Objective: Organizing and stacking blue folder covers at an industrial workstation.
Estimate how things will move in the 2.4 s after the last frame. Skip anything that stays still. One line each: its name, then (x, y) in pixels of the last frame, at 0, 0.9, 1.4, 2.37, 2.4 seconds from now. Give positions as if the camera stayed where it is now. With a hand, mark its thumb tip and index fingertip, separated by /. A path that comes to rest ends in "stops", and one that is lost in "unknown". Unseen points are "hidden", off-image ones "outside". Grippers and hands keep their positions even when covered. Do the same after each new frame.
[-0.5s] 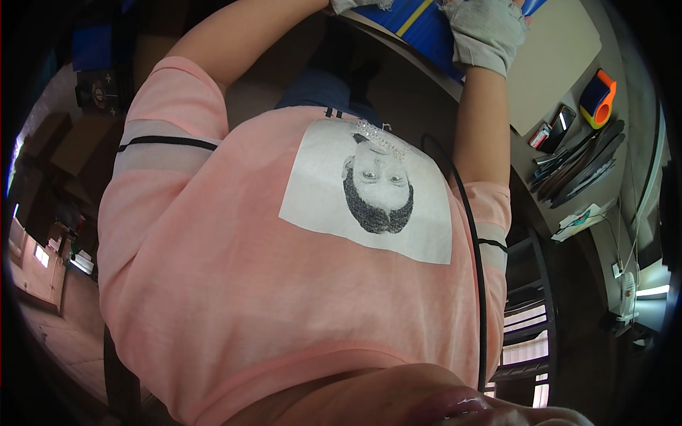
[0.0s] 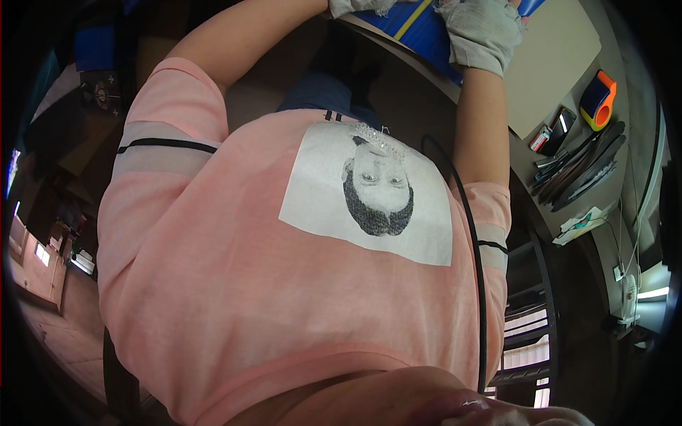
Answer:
blue folder cover with gold and red emblem: (422, 23) (426, 25) (452, 33) outside outside
left hand: outside (398, 19)/outside (399, 18)/outside (384, 29)/outside (384, 31)/outside

